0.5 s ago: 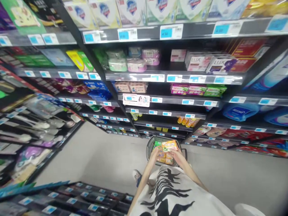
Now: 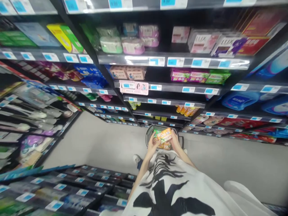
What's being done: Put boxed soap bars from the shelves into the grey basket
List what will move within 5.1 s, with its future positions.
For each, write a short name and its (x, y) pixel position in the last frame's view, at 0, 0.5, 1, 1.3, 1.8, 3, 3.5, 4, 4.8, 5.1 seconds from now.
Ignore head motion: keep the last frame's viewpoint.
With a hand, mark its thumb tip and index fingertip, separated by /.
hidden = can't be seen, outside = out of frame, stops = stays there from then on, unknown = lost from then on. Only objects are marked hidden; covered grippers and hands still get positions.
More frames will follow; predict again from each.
orange and yellow boxed soap bar: (165, 135) (165, 139) (160, 137) (156, 132) (157, 132) (158, 128) (159, 129) (159, 134) (156, 135) (157, 135)
left hand: (160, 141)/(156, 133) (163, 146)/(162, 138) (160, 134)/(157, 133) (156, 130)/(151, 128) (149, 128)/(151, 130) (145, 123)/(146, 133) (148, 124)/(148, 132) (157, 130)/(160, 127) (144, 129)/(158, 127) (145, 128)/(159, 126)

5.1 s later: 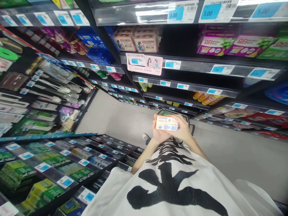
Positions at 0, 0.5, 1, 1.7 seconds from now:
orange and yellow boxed soap bar: (166, 124) (167, 123) (167, 123) (176, 120)
left hand: (154, 116)/(170, 116) (155, 117)/(170, 116) (157, 116)/(171, 117) (167, 119)/(166, 114)
right hand: (164, 130)/(168, 116) (165, 129)/(168, 116) (166, 129)/(169, 115) (183, 115)/(179, 112)

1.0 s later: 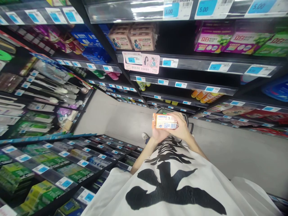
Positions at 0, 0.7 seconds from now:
orange and yellow boxed soap bar: (166, 122) (174, 119)
left hand: (155, 115)/(169, 116) (165, 118)/(165, 113)
right hand: (164, 128)/(167, 113) (181, 114)/(177, 111)

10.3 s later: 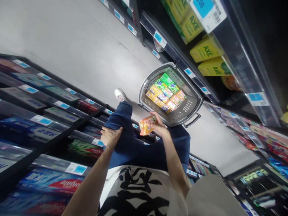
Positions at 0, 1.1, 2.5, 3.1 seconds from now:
orange and yellow boxed soap bar: (148, 125) (169, 116) (176, 114) (162, 110)
right hand: (149, 125)/(149, 114) (171, 108)/(163, 109) (167, 108)/(166, 111) (173, 108)/(172, 107)

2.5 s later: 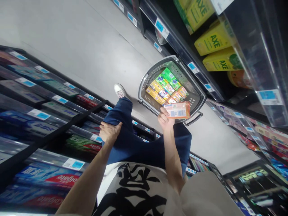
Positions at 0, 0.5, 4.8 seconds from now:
orange and yellow boxed soap bar: (177, 111) (162, 106) hidden
right hand: (167, 105)/(166, 108) (174, 105)/(173, 104) unknown

